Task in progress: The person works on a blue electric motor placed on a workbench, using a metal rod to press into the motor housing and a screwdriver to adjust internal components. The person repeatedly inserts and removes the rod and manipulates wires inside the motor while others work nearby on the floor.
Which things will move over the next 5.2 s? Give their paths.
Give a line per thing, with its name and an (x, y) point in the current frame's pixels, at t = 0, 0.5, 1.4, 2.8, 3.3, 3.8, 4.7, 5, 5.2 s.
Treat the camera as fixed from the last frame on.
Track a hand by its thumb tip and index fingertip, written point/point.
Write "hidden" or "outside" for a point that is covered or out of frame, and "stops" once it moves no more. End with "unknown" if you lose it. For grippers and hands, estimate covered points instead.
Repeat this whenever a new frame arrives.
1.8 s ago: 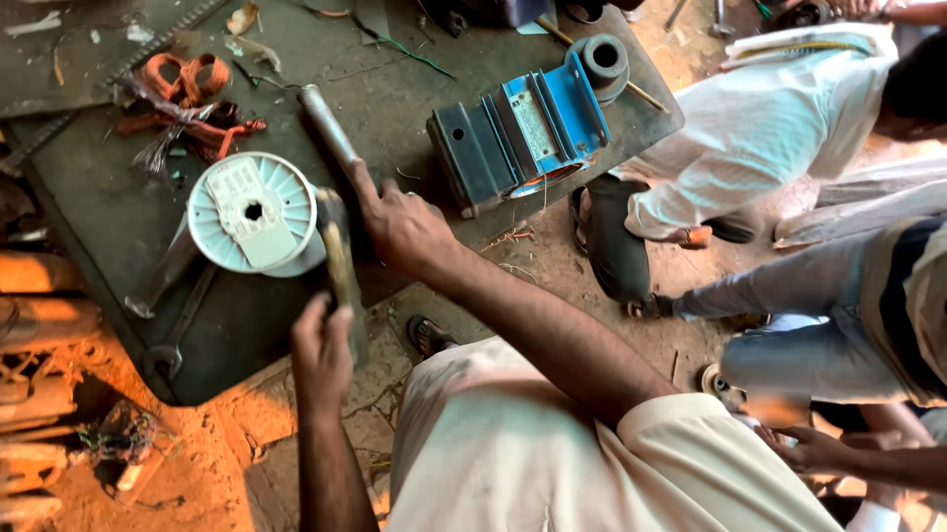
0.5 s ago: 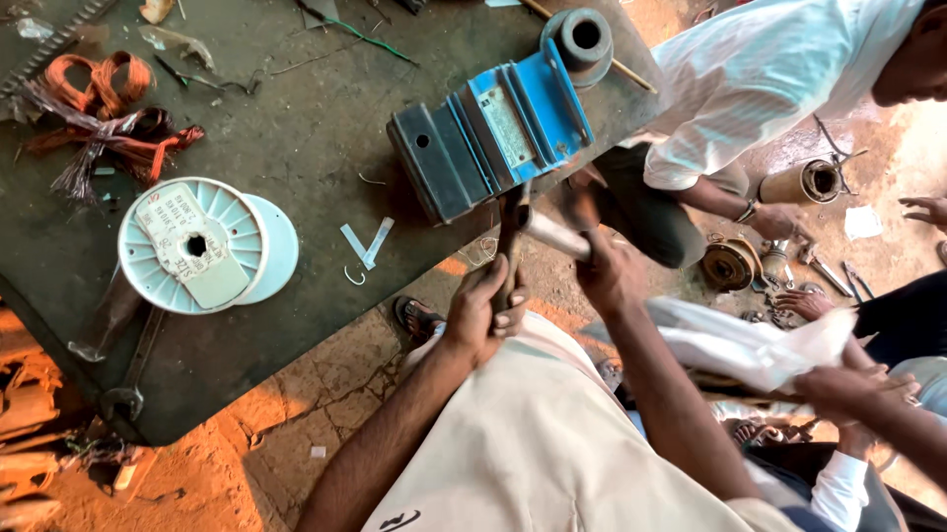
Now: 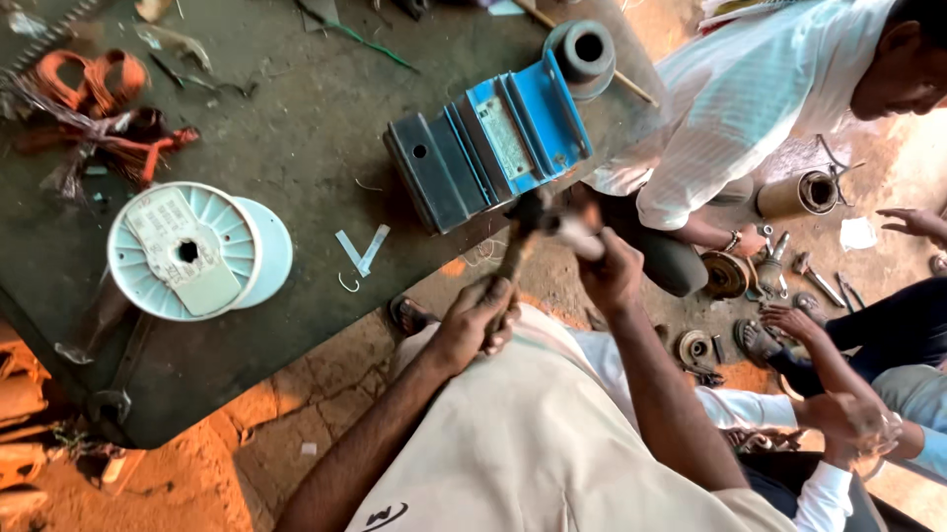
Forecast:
metal pipe: (583, 239) (606, 250) (617, 219) (625, 179) (559, 156) (622, 118) (578, 137) (612, 167) (659, 148)
wooden-handled hammer: (512, 263) (502, 261) (515, 242) (519, 196) (521, 205) (522, 187) (515, 194) (492, 219) (487, 223)
left hand: (502, 280)/(511, 302) (488, 271)/(512, 298) (510, 249)/(541, 251) (515, 213)/(557, 207) (505, 207)/(550, 210) (514, 199)/(564, 207) (502, 203)/(548, 215) (476, 227)/(517, 240) (470, 233)/(507, 250)
right hand: (578, 246)/(584, 236) (598, 252)/(607, 242) (635, 245)/(659, 231) (654, 205)/(672, 171) (599, 166)/(616, 134) (645, 161)/(677, 133) (609, 158)/(636, 135) (617, 201)/(645, 180) (626, 189)/(651, 183)

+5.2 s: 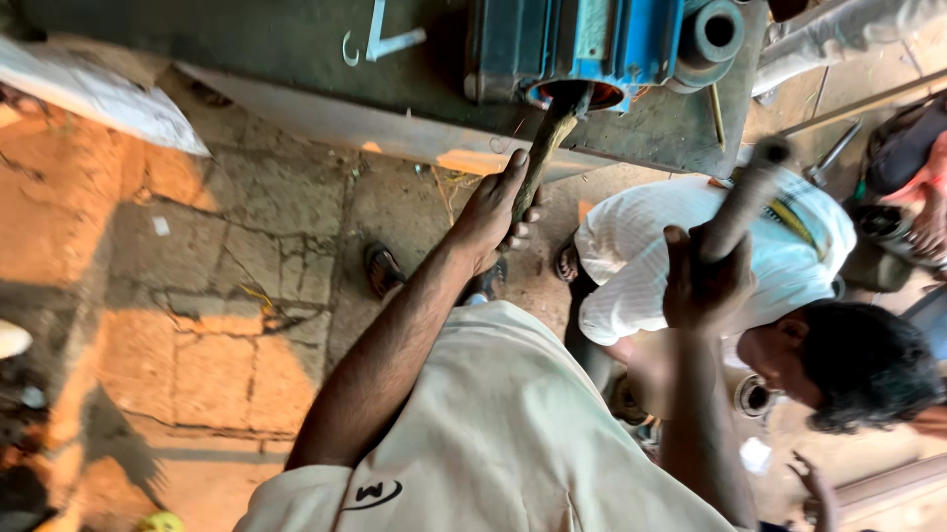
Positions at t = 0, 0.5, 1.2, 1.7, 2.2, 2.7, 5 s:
metal pipe: (738, 210) (608, 189) (521, 206) (427, 190) outside stops
wooden-handled hammer: (543, 148) (531, 149) (426, 148) (369, 156) outside stops
blue electric motor: (574, 50) (574, 50) (574, 50) (574, 50) (574, 50) (574, 50) (583, 102)
left hand: (518, 152)/(532, 200) (507, 147)/(505, 195) (411, 151)/(399, 177) (348, 202)/(360, 179) (390, 80)/(374, 12) (561, 136)/(562, 40) (551, 112)/(566, 40)
right hand: (673, 233)/(697, 246) (568, 208)/(589, 210) (479, 248)/(502, 237) (426, 265)/(447, 218) (442, 145)/(448, 83) (630, 155)/(647, 148) (598, 120)/(646, 99)

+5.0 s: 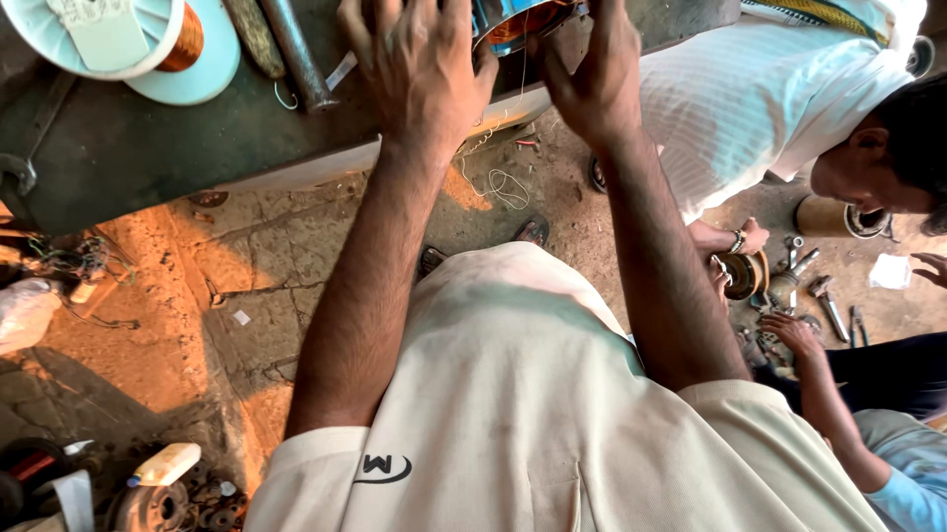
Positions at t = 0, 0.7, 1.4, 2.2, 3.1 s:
blue electric motor: (503, 18) (501, 2) (495, 1) outside outside
white binding thread: (496, 177) (496, 177) (496, 177) (496, 177) (550, 111)
left hand: (486, 42)/outside (454, 80)/outside (440, 68)/outside (437, 74)/(428, 7) (481, 23)/(470, 3)
right hand: (534, 25)/outside (491, 64)/(488, 33) (495, 50)/(489, 32) (532, 82)/(534, 71) (549, 119)/(541, 126)

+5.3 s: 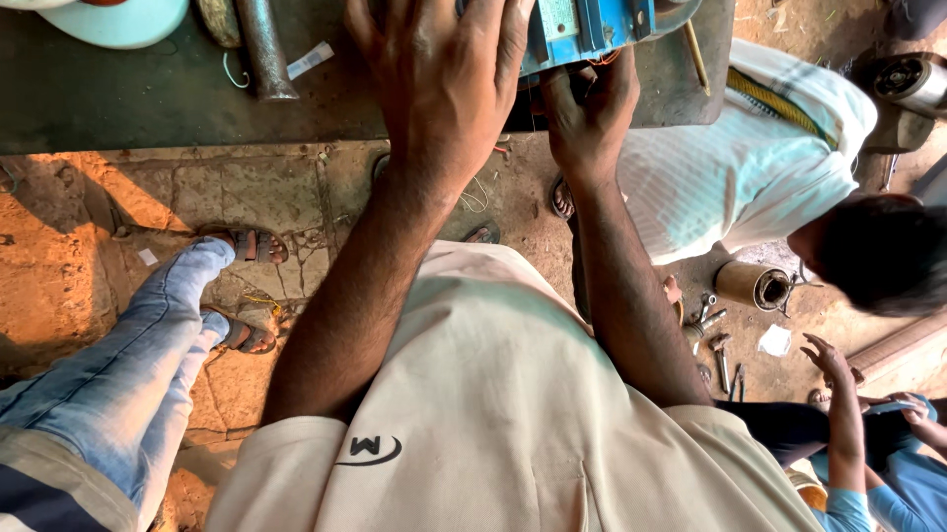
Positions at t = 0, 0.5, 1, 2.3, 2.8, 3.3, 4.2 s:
blue electric motor: (555, 33) (555, 39) (546, 36) (478, 22) stops
white binding thread: (476, 192) (476, 192) (476, 192) (634, 190) (600, 191) (592, 197) (619, 183)
right hand: (556, 56)/(578, 33) (553, 60)/(574, 40) (552, 60)/(570, 33) (499, 36)/outside (477, 106)/(504, 73) (480, 104)/(486, 82) (529, 64)/(527, 24)

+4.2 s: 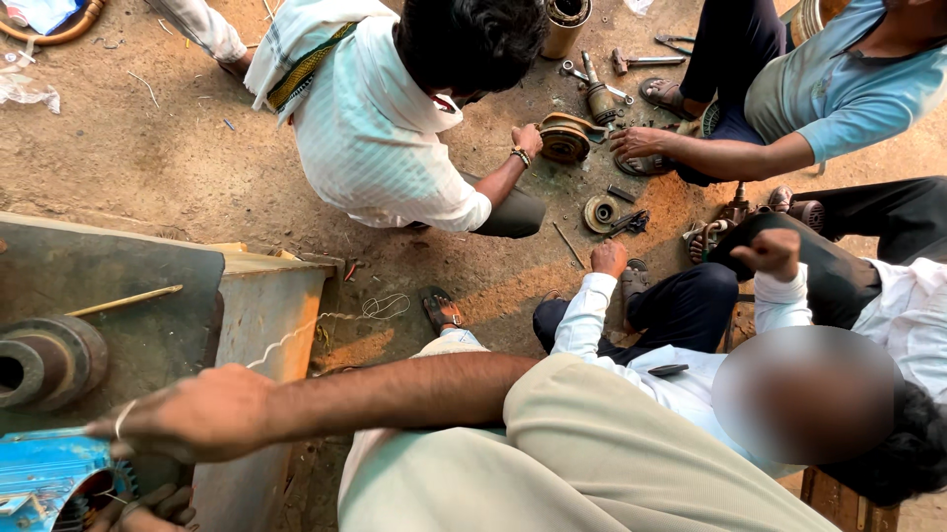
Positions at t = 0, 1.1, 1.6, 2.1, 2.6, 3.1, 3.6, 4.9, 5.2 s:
white binding thread: (289, 337) (323, 355) (340, 373) (280, 413) (199, 466) (201, 458) (187, 430) (244, 433) (219, 465)
left hand: (114, 485)/(105, 488) (157, 478)/(139, 480) (192, 442)/(171, 442) (175, 478)/(174, 466) (199, 476)/(202, 465) (234, 444)/(241, 452) (189, 474)/(198, 473) (186, 508)/(193, 481) (198, 512)/(189, 489)
right hand: (124, 456)/(99, 436) (180, 487)/(174, 473) (134, 505)/(181, 508) (225, 405)/(233, 420) (200, 383)/(145, 387) (178, 435)/(151, 412) (184, 447)/(161, 425) (187, 420)/(199, 428) (191, 451)/(190, 441)

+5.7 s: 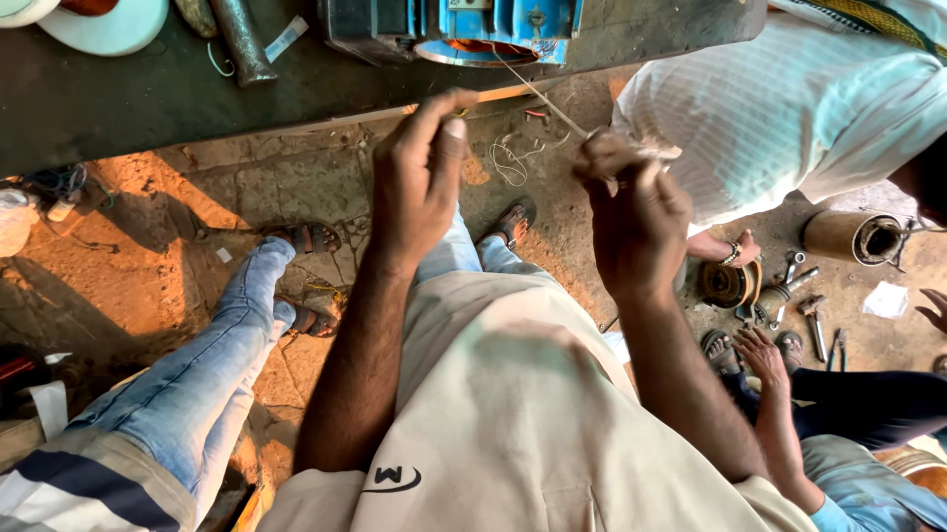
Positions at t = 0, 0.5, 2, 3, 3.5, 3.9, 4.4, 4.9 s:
white binding thread: (559, 115) (484, 114) (460, 131) (495, 128) (537, 138) (491, 153) (527, 126) (500, 151)
left hand: (457, 116)/(473, 93) (516, 157)/(516, 126) (455, 70)/(447, 47) (462, 57)/(453, 52) (466, 86)/(477, 88) (434, 58)/(438, 73) (448, 75)/(464, 80) (455, 78)/(469, 81)
right hand: (640, 167)/(595, 169) (597, 194)/(600, 157) (463, 150)/(469, 156) (512, 150)/(509, 173) (716, 138)/(664, 164) (510, 181)/(530, 216) (539, 233)/(523, 183) outside

